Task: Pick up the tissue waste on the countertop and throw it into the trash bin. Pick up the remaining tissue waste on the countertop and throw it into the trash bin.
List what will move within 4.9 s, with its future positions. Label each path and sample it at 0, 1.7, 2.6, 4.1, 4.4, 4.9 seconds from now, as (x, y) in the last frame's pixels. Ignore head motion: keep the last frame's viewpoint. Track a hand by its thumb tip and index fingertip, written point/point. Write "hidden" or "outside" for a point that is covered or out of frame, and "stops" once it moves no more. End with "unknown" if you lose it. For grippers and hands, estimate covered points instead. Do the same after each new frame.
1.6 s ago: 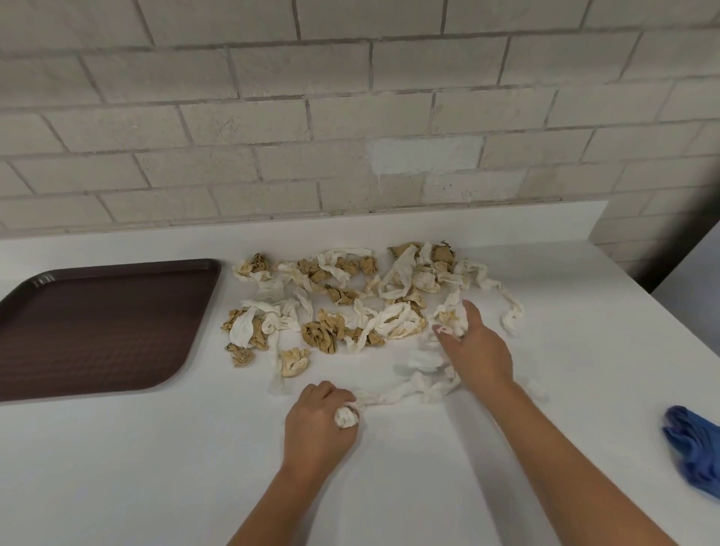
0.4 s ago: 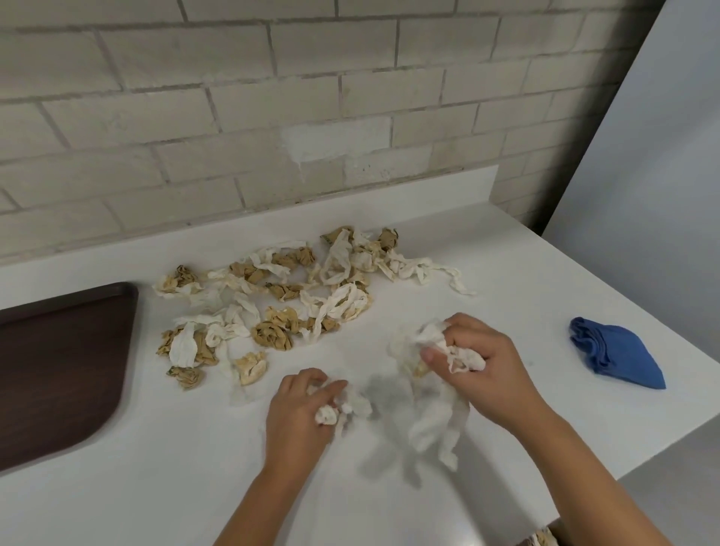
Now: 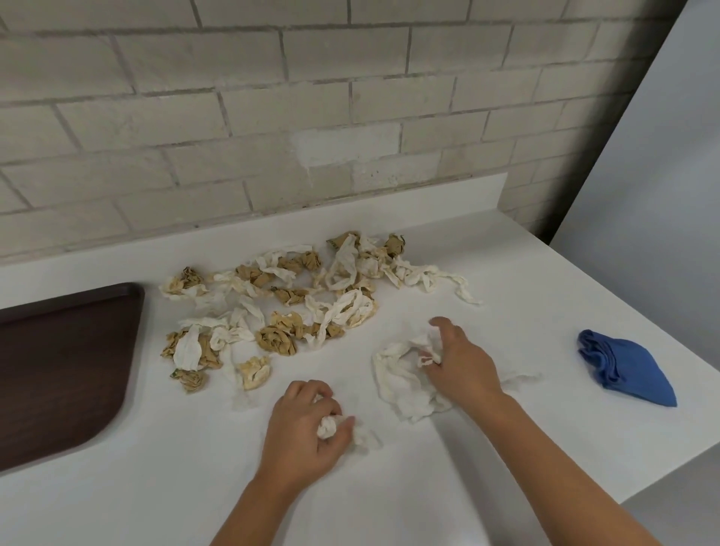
small white tissue wad: (340, 430) outside (568, 545) outside outside hidden
bunch of white tissues: (408, 377) outside outside outside outside hidden
left hand: (352, 418)/(341, 420) outside outside/(562, 537) (694, 529)/(688, 512) (624, 504)/(656, 509) (238, 438)/(225, 416)
right hand: (424, 352)/(429, 321) (611, 545)/outside outside (699, 501)/(693, 480) (645, 476)/(644, 466) (315, 425)/(307, 403)

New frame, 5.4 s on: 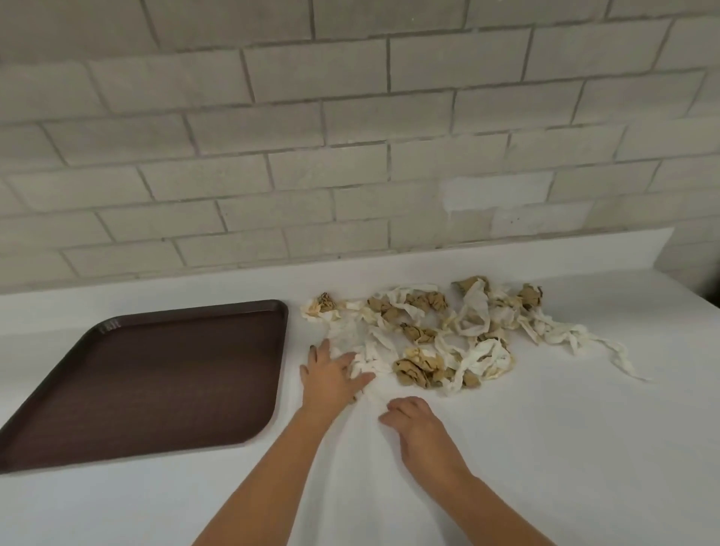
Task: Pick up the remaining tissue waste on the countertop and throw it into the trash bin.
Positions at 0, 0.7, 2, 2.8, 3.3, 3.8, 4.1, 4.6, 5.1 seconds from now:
bunch of white and brown tissues: (351, 351) (315, 351) (360, 378) (304, 334) (379, 388) (366, 398) (370, 398) (355, 409) (481, 427)
bunch of brown paper and white tissue strips: (324, 306) (322, 302) (484, 225) (479, 457) (421, 394) (433, 401) (489, 364) (700, 473) outside
left hand: (377, 371)/(357, 357) (299, 351)/(295, 333) (341, 370)/(347, 356) (311, 339)/(310, 323) (385, 370)/(373, 352) (378, 399)/(365, 393) (385, 408)/(368, 403) (374, 399)/(361, 395) (569, 432)/(518, 421)
right hand: (407, 451)/(378, 430) (338, 285)/(328, 281) (502, 180)/(479, 194) (465, 474)/(477, 463) (414, 396)/(402, 361) (429, 417)/(415, 389) (461, 362)/(461, 345) unknown

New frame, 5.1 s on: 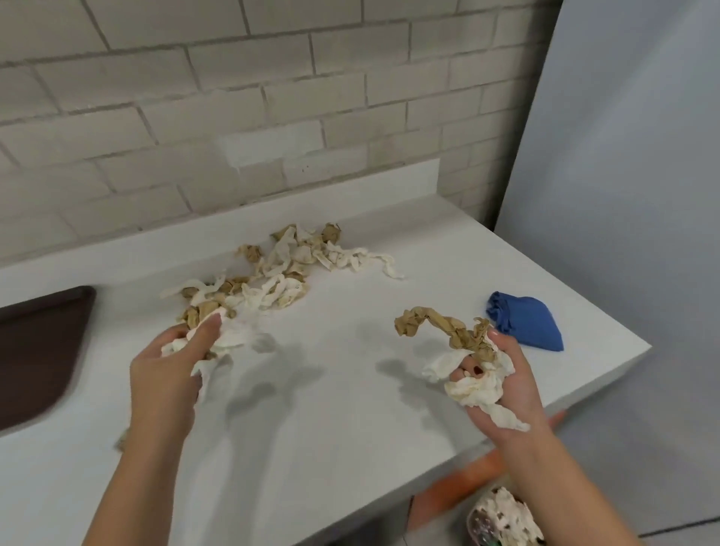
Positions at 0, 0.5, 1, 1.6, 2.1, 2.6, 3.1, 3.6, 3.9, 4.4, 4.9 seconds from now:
bunch of white and brown tissues: (209, 334) (564, 492) (498, 500) (484, 507) (490, 504) (490, 504) hidden hidden hidden hidden hidden
bunch of brown paper and white tissue strips: (472, 362) (667, 515) (533, 515) (520, 525) (519, 535) (519, 535) hidden hidden hidden hidden hidden
bunch of long white tissue strips: (273, 293) (273, 293) (273, 293) (273, 293) (273, 293) (273, 293) (273, 293) (254, 297) (264, 311) (301, 295) (290, 287)
left hand: (219, 312)/(204, 317) (599, 473)/(570, 458) (530, 522)/(521, 498) (511, 521)/(511, 506) (528, 532)/(526, 509) (529, 478)/(526, 442) (170, 407)/(153, 393) (137, 415)/(153, 397) (154, 337)/(162, 326) (237, 298)/(226, 291) (219, 307)/(204, 293)
right hand: (463, 314)/(462, 334) (638, 472)/(621, 471) (536, 509)/(532, 505) (517, 530)/(513, 527) (537, 526)/(534, 508) (516, 435)/(511, 428) (278, 369)/(265, 367) (215, 309)/(235, 275) (250, 317)/(255, 318) (294, 284)/(275, 274) (263, 276)/(288, 267)

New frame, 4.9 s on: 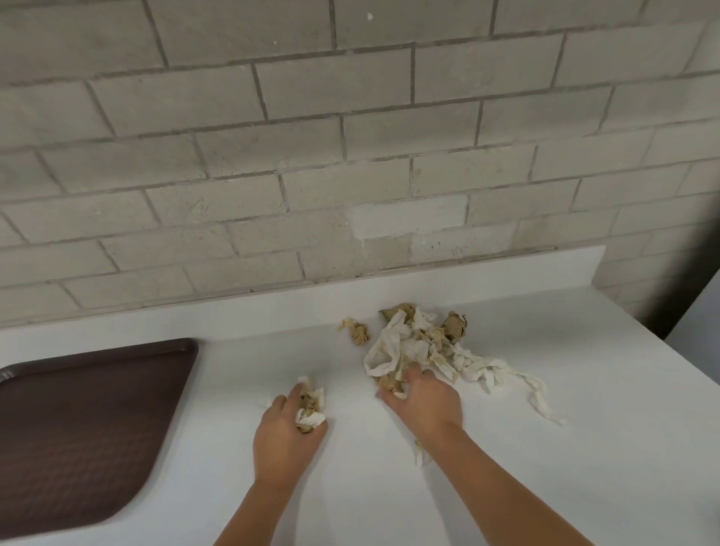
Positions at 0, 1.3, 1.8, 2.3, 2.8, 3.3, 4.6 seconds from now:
crumpled brown and white tissue wad: (309, 408) (363, 335) (331, 373) (319, 432) (334, 464) (354, 489) outside
bunch of long white tissue strips: (399, 386) (420, 417) (487, 376) (533, 428) (470, 452) (534, 513) outside
left hand: (325, 419)/(309, 390) (369, 342)/(371, 317) (340, 378)/(330, 359) (337, 439)/(321, 417) (351, 476)/(334, 453) (371, 497)/(364, 470) outside
right hand: (380, 384)/(407, 371) (396, 416)/(402, 411) (474, 383)/(486, 369) (529, 401)/(540, 440) (470, 460)/(497, 458) (522, 527)/outside outside

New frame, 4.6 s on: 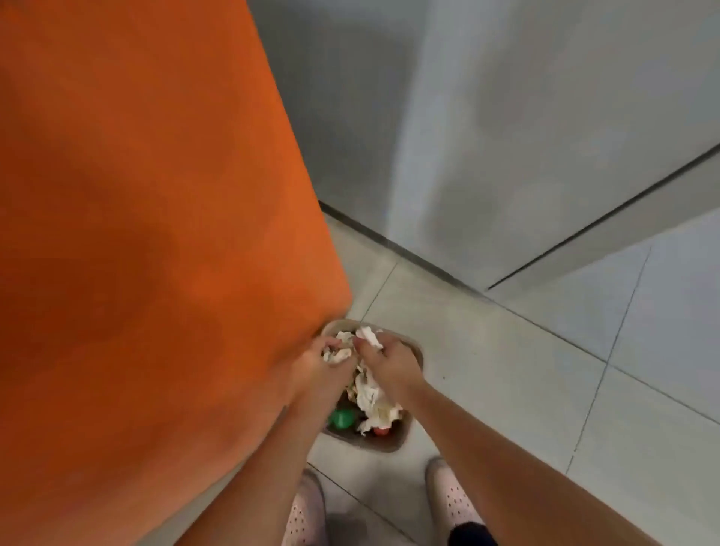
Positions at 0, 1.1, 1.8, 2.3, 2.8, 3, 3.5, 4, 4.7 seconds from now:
crumpled brown and white tissue wad: (339, 350) (351, 351) stops
bunch of long white tissue strips: (370, 347) (382, 363) (378, 392) stops
left hand: (353, 353)/(345, 343) (357, 381)/(360, 342) (365, 373)/(352, 347) unknown
right hand: (355, 336)/(358, 354) (385, 392)/(386, 366) (385, 384)/(376, 372) unknown

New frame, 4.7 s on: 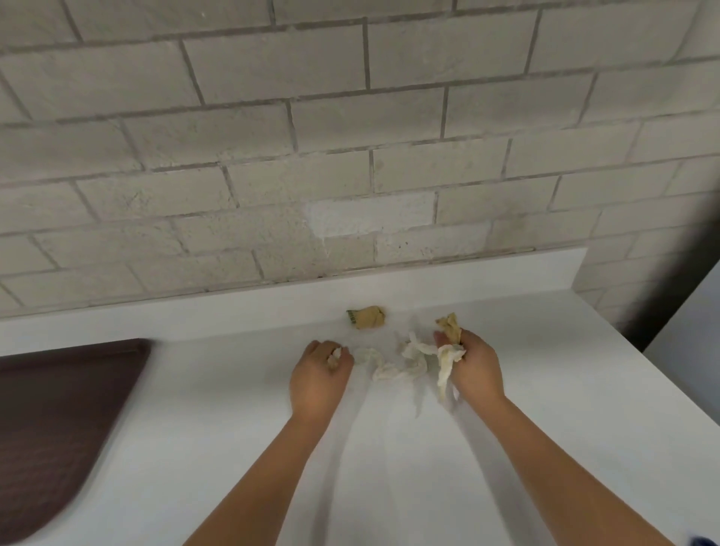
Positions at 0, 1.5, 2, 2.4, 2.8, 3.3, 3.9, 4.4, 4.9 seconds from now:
white tissue with brown paper scrap: (340, 359) (375, 350) (360, 443) outside outside outside outside outside outside
crumpled stained tissue bunch: (446, 351) (421, 371) (481, 486) outside outside outside outside outside outside
left hand: (344, 348)/(344, 356) (386, 352)/(373, 345) (362, 467)/(365, 460) outside outside outside outside outside outside
right hand: (436, 337)/(439, 352) (421, 365)/(430, 373) (464, 491)/(460, 489) outside outside outside outside outside outside

